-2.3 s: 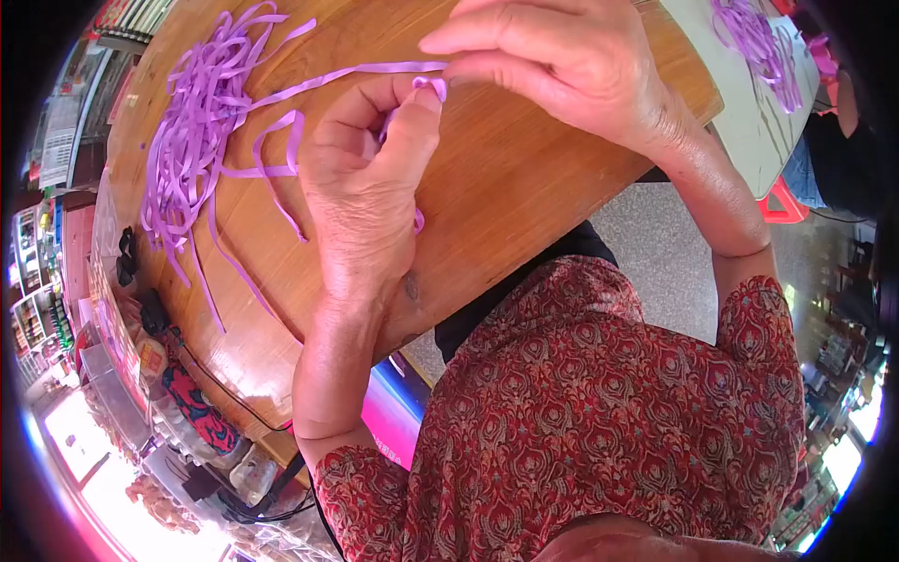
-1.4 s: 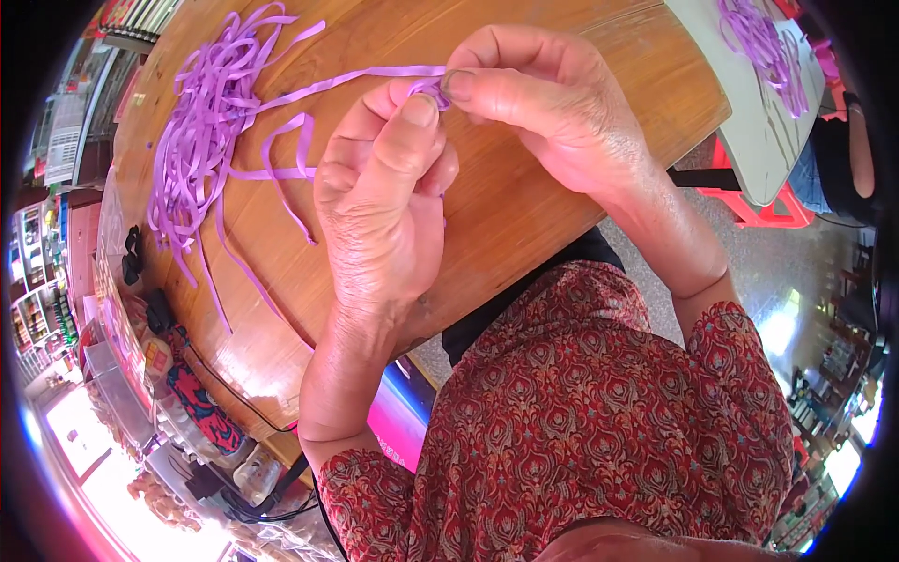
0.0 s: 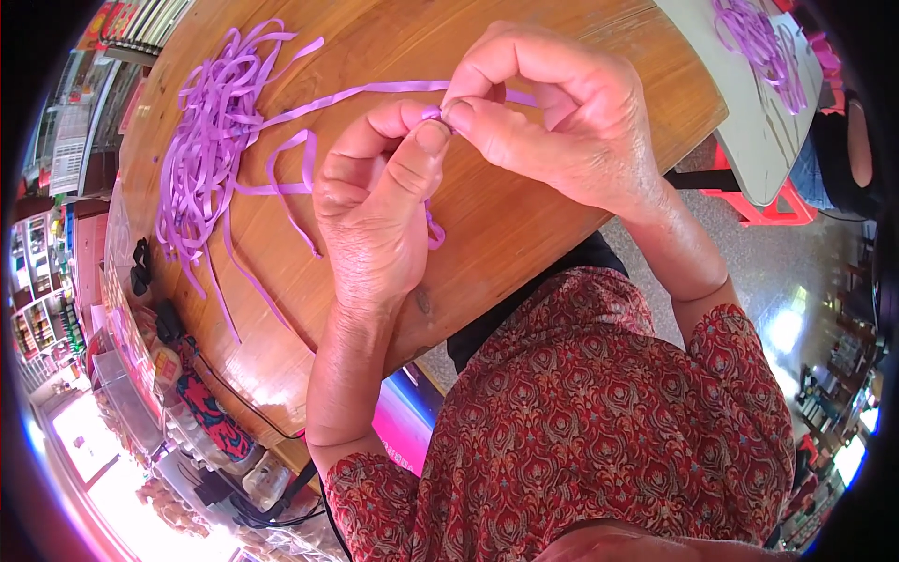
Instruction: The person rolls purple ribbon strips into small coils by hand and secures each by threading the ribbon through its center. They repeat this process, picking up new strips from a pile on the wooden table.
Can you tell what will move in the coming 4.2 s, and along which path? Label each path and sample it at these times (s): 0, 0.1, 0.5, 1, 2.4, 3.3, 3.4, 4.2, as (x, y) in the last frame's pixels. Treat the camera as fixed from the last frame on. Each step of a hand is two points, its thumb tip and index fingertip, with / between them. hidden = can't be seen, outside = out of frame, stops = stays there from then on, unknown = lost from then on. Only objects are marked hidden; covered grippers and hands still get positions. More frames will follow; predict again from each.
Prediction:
purple ribbon strip with clasp ends: (433, 115) (436, 114) (448, 113) (452, 117) (414, 115) (448, 160) (448, 158) (455, 102)
left hand: (421, 125)/(420, 103) (428, 132)/(426, 104) (448, 139)/(441, 108) (451, 143)/(441, 113) (443, 158)/(442, 128) (377, 214)/(374, 199) (372, 222)/(367, 209) (208, 304)/(208, 300)
right hand: (464, 120)/(456, 102) (463, 118)/(460, 104) (479, 96)/(476, 87) (492, 110)/(493, 93) (589, 20)/(579, 15) (530, 139)/(515, 106) (551, 125)/(537, 92) (709, 42)/(700, 28)

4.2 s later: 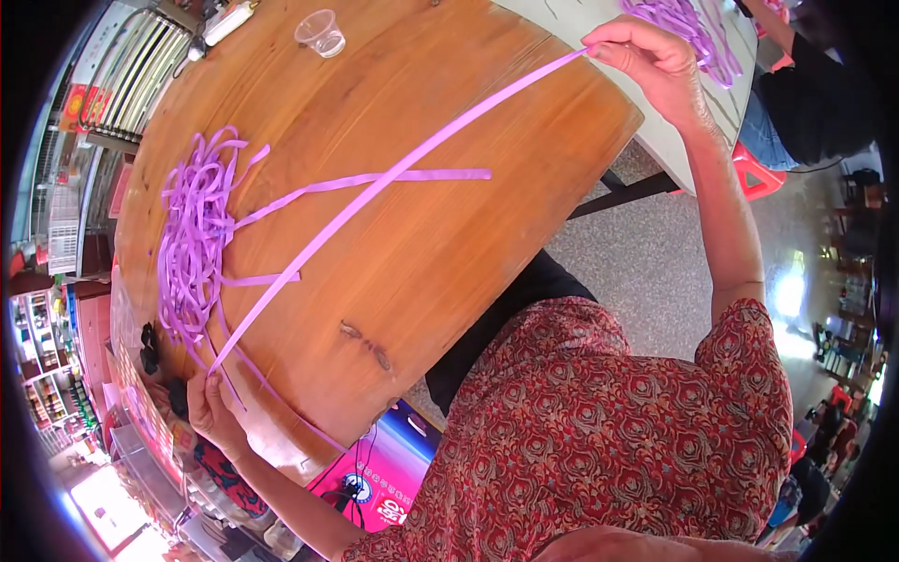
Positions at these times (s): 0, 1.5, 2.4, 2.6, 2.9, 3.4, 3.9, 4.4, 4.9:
purple ribbon strip with clasp ends: (372, 190) (324, 250) (348, 290) (333, 277) (325, 250) (323, 274) (326, 249) (333, 294) (324, 244)
left hand: (212, 377)/(212, 373) (276, 283)/(220, 231) (361, 310)/(312, 211) (349, 291)/(318, 241) (330, 284)/(314, 256) (340, 278)/(326, 256) (337, 287)/(356, 268) (330, 272)/(327, 261) (298, 253)/(300, 239)
right hand: (600, 54)/(589, 44) (409, 148)/(346, 115) (370, 288)/(345, 281) (360, 265)/(345, 261) (364, 256)/(332, 237) (362, 285)/(311, 265) (365, 287)/(337, 279) (356, 269)/(350, 256) (347, 236)/(287, 207)

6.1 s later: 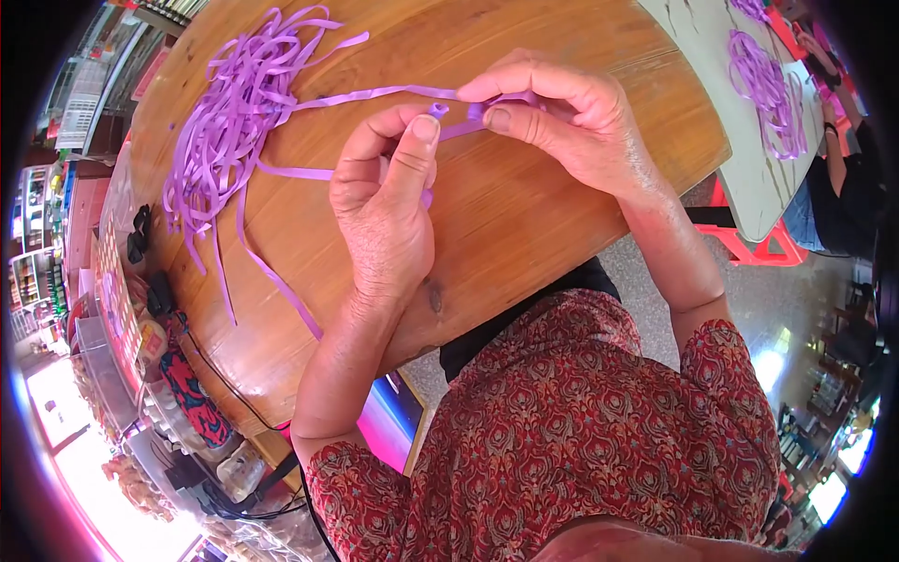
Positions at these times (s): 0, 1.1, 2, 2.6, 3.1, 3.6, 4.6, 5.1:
purple ribbon strip with clasp ends: (461, 128) (466, 120) (468, 126) (474, 137) (486, 129) (474, 143) (472, 156) (473, 116)
left hand: (422, 122)/(422, 109) (457, 142)/(449, 121) (460, 144)/(450, 133) (451, 151)/(453, 136) (472, 158)/(463, 130) (464, 163)/(460, 137) (457, 170)/(466, 148) (454, 146)/(453, 127)
right hand: (492, 115)/(469, 96) (495, 124)/(473, 104) (500, 127)/(479, 112) (513, 142)/(491, 121) (505, 143)/(500, 113) (506, 146)/(492, 124) (504, 146)/(493, 140) (504, 107)/(481, 81)

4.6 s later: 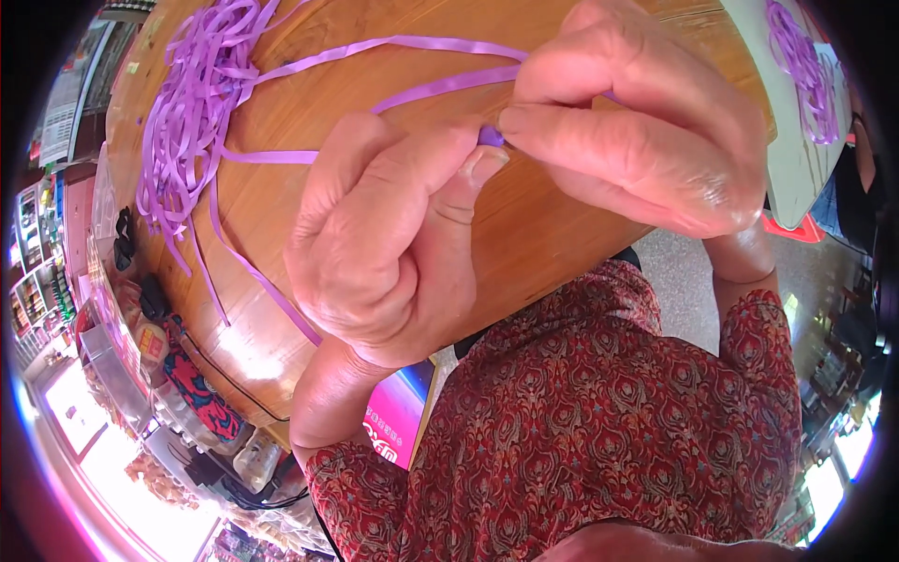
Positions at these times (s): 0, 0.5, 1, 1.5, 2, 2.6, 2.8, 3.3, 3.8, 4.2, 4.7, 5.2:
purple ribbon strip with clasp ends: (490, 136) (491, 78) (493, 74) (462, 79) (514, 80) (479, 217) (529, 289) (583, 263) (578, 254) (553, 224) (526, 229) (513, 216)
left hand: (467, 153)/(482, 126) (462, 122)/(459, 93) (458, 135)/(461, 100) (367, 115)/(391, 61) (427, 130)/(428, 61) (193, 177)/(206, 91) (212, 206)/(232, 97) (511, 189)/(512, 118) (536, 200)/(544, 160) (537, 184)/(539, 159) (482, 179)/(484, 194) (486, 171)/(484, 193)
right hand: (536, 121)/(523, 117) (539, 65)/(507, 25) (541, 82)/(498, 27) (568, 97)/(584, 25) (509, 150)/(493, 106) (614, 137)/(622, 126) (608, 188)/(638, 166) (640, 177)/(671, 115) (618, 198)/(630, 163) (597, 169)/(600, 136) (564, 212)/(565, 193) (554, 211)/(564, 197)

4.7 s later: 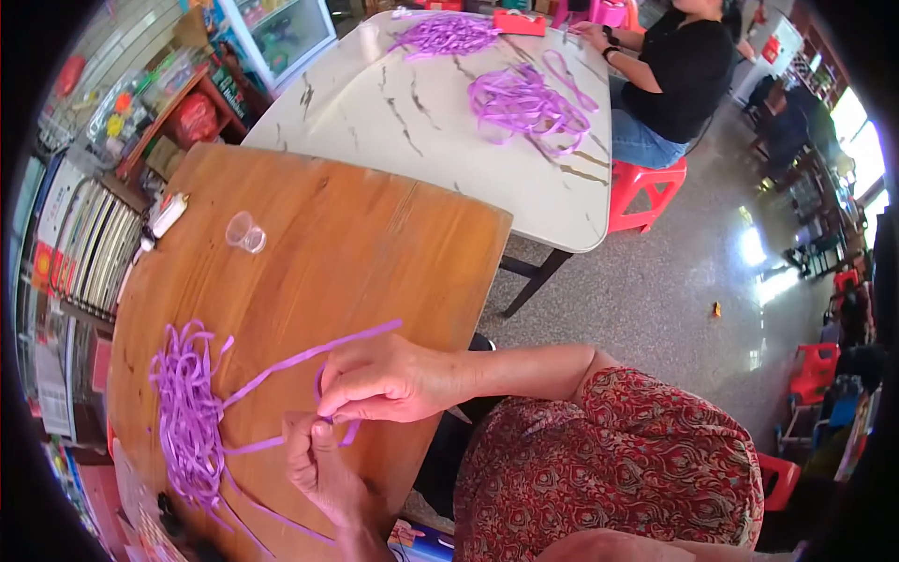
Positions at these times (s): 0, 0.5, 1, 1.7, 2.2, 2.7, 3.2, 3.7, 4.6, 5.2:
purple ribbon strip with clasp ends: (344, 433) (344, 429) (346, 428) (343, 436) (339, 399) (340, 406) (339, 414) (337, 412) (322, 408) (332, 407)
left hand: (321, 422)/(333, 426) (326, 416)/(339, 424) (322, 415)/(322, 404) (319, 420)/(322, 422) (332, 409)/(328, 407) (336, 411)/(332, 411) (327, 423)/(328, 417) (331, 417)/(332, 416) (305, 425)/(317, 413) (337, 413)/(324, 408)
right hand: (342, 420)/(329, 416) (349, 419)/(343, 413) (342, 408)/(338, 403) (343, 421)/(320, 417) (349, 398)/(324, 389) (351, 402)/(333, 397) (352, 406)/(335, 399) (347, 408)/(327, 401) (337, 408)/(294, 395) (350, 407)/(318, 395)

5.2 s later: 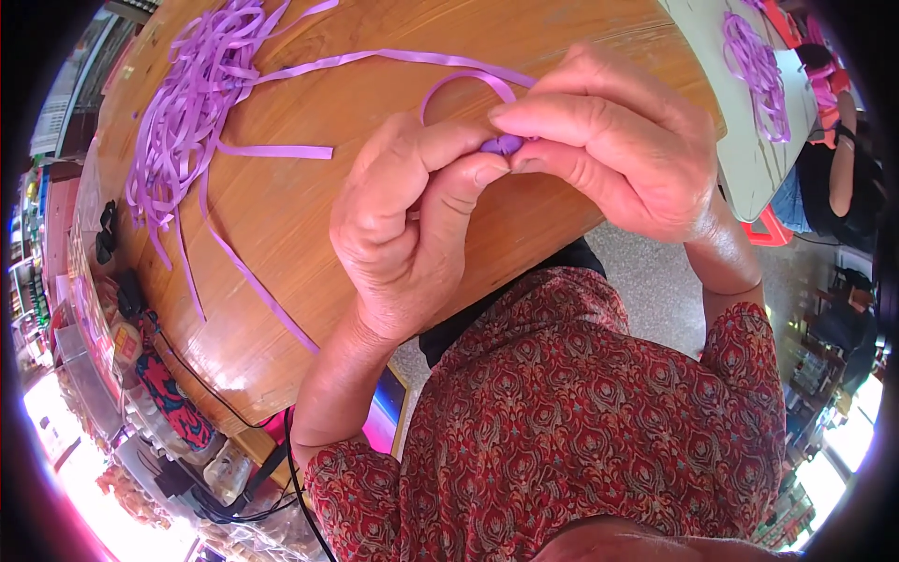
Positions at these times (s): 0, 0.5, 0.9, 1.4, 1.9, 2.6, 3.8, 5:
purple ribbon strip with clasp ends: (501, 145) (509, 151) (493, 142) (524, 167) (492, 123) (500, 141) (523, 195) (490, 119)
left hand: (494, 158)/(488, 137) (503, 166)/(489, 150) (511, 197)/(507, 182) (521, 186)/(516, 164) (477, 140)/(470, 130) (488, 155)/(484, 135) (528, 218)/(521, 200) (430, 113)/(478, 139)
right hand: (527, 164)/(510, 109) (534, 167)/(526, 127) (547, 193)/(558, 191) (544, 159)/(557, 182) (522, 158)/(511, 129) (548, 168)/(533, 121) (543, 206)/(541, 246) (521, 141)/(491, 88)

